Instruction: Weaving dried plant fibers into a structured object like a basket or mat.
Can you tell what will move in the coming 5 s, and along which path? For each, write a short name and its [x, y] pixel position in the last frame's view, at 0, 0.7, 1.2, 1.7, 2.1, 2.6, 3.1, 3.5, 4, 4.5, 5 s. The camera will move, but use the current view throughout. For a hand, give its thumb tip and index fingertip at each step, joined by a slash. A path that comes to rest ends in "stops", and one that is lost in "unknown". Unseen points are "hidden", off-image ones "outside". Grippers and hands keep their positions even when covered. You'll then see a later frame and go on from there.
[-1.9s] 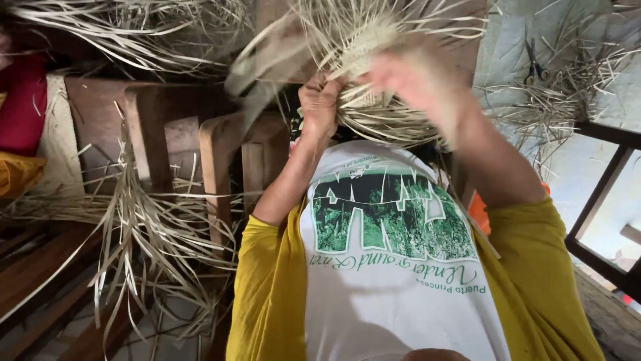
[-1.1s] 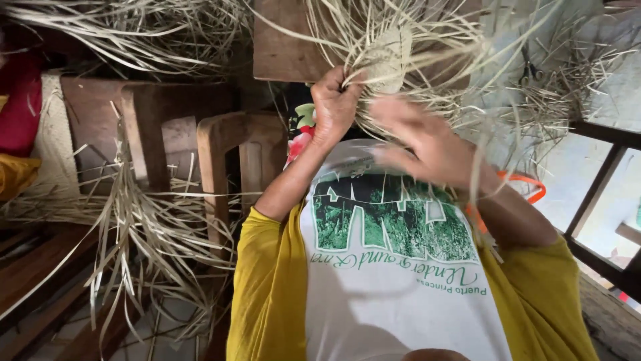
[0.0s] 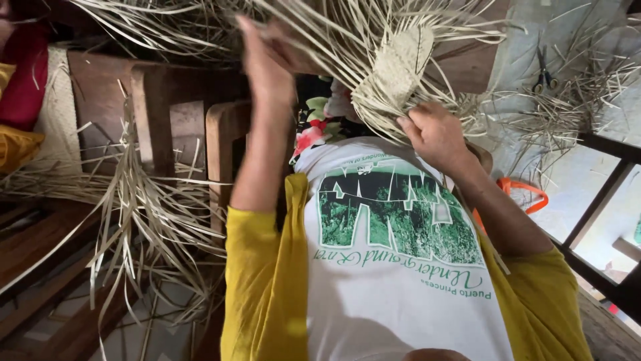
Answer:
partly woven straw basket with loose strands: [397, 66] [416, 51] [416, 43] [423, 38] [419, 41] [420, 53] [418, 55] [416, 56] [419, 54] [416, 55] [421, 52]
left hand: [246, 21]/[285, 45] [399, 81]/[393, 66] [382, 63]/[373, 65] [386, 60]/[379, 53] [383, 63]/[379, 52] [392, 68]/[381, 68] [352, 85]/[360, 106] [362, 82]/[358, 83] [369, 90]/[369, 89] [369, 91]/[369, 93] [379, 89]/[379, 88]
right hand: [400, 120]/[419, 134] [386, 112]/[401, 117] [386, 94]/[400, 104] [383, 58]/[385, 54] [380, 57]/[384, 59] [345, 128]/[339, 122] [393, 99]/[400, 120] [396, 99]/[401, 119] [390, 98]/[396, 119] [394, 96]/[412, 107] [393, 99]/[394, 96]

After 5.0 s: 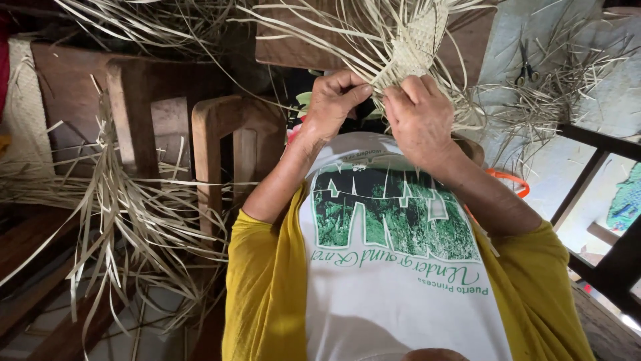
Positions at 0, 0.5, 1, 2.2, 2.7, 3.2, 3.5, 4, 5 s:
left hand: [372, 86]/[372, 85] [381, 87]/[383, 83] [380, 86]/[380, 82] [369, 85]/[357, 98] [366, 88]/[356, 99] [362, 79]/[368, 83] [365, 81]/[366, 84] [365, 80]/[367, 78] [367, 78]/[367, 84]
right hand: [386, 96]/[387, 93] [387, 98]/[390, 95] [389, 115]/[383, 95] [363, 72]/[366, 81] [361, 66]/[382, 69] [374, 86]/[364, 79] [363, 71]/[369, 68] [369, 76]/[374, 72] [365, 71]/[361, 68]

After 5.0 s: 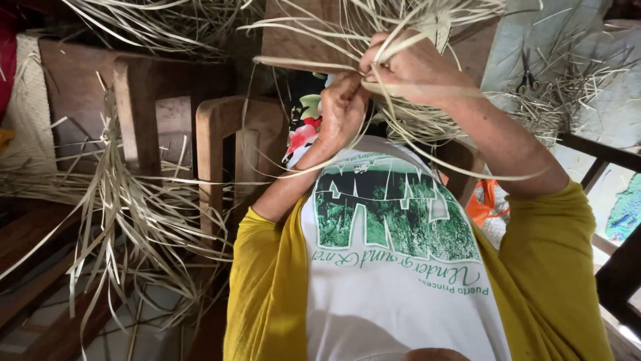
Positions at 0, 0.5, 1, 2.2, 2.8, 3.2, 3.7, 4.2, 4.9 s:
partly woven straw basket with loose strands: [417, 50] [415, 52] [413, 52] [412, 55] [410, 60] stops
left hand: [370, 81]/[370, 87] [371, 78]/[367, 88] [377, 85]/[376, 92] [369, 82]/[370, 87] [380, 89]/[376, 85] [372, 85]/[371, 83] [369, 78]/[370, 78] [373, 86]/[368, 75] [361, 83]/[371, 80]
right hand: [368, 74]/[364, 71] [378, 85]/[378, 80] [364, 73]/[367, 71] [375, 83]/[375, 83] [373, 68]/[373, 69] [367, 67]/[362, 65] [380, 93]/[384, 90] [370, 62]/[371, 60] [365, 117]/[367, 73]

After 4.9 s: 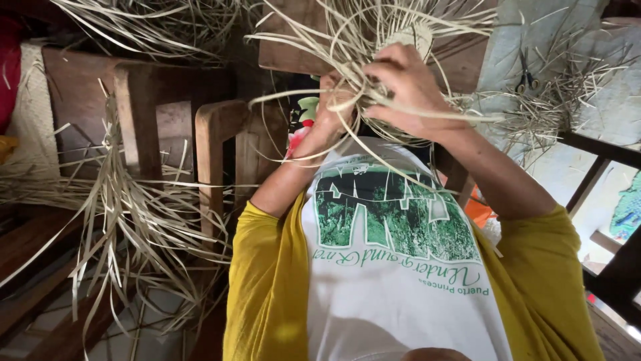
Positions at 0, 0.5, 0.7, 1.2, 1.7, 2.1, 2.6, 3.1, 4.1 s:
partly woven straw basket with loose strands: [403, 60] [403, 59] [396, 56] [394, 59] [392, 59] [387, 66] [388, 64] stops
left hand: [359, 85]/[369, 83] [366, 80]/[368, 72] [369, 74]/[360, 73] [368, 76]/[362, 71] [360, 75]/[360, 71] [254, 22]/[262, 20] [350, 71]/[350, 81] [364, 70]/[353, 63] [362, 73]/[356, 70]
right hand: [364, 119]/[366, 76] [347, 84]/[353, 82] [401, 67]/[398, 79] [513, 60]/[575, 40] [385, 117]/[403, 129] [384, 118]/[401, 131] [376, 116]/[395, 124] [452, 58]/[451, 47] [363, 62]/[358, 58]

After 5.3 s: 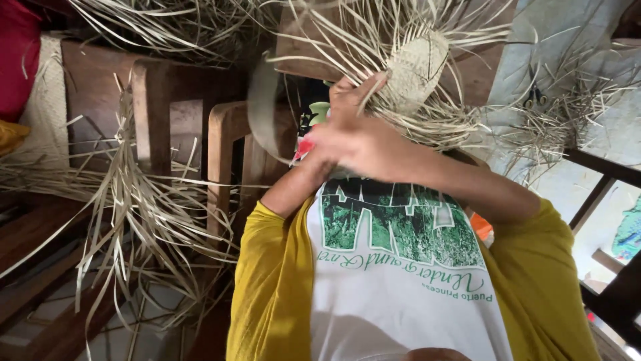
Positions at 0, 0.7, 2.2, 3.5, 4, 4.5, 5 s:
left hand: [382, 75]/[379, 75] [365, 99]/[355, 104] [371, 98]/[370, 95] [372, 100]/[377, 95] [373, 96]/[375, 97] [373, 95]/[374, 95] [367, 93]/[366, 93]
right hand: [329, 159]/[320, 148] [386, 115]/[408, 130] [407, 125]/[416, 116] [370, 85]/[368, 88] [384, 97]/[378, 98] [371, 86]/[366, 85] [366, 85]/[367, 87]

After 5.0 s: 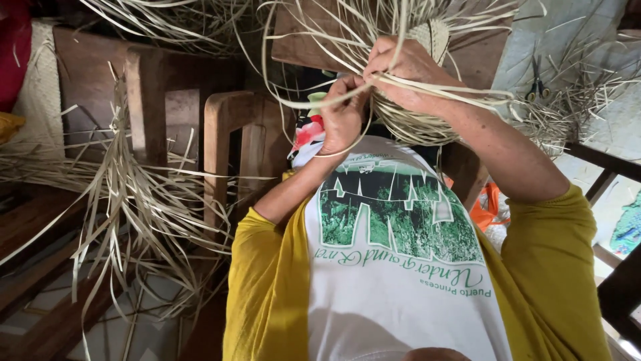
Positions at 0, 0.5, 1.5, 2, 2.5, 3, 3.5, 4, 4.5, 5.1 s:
left hand: [366, 85]/[365, 86] [371, 86]/[366, 80] [378, 89]/[373, 96] [374, 78]/[375, 84] [382, 88]/[383, 86] [366, 93]/[376, 78] [364, 96]/[368, 93] [370, 90]/[370, 77] [366, 89]/[366, 76] [373, 86]/[371, 81]
right hand: [366, 77]/[366, 80] [369, 84]/[367, 75] [372, 72]/[371, 74] [387, 83]/[380, 83] [367, 68]/[369, 72] [388, 81]/[380, 77] [373, 69]/[375, 68] [386, 73]/[382, 74] [386, 79]/[382, 75] [373, 70]/[373, 67]

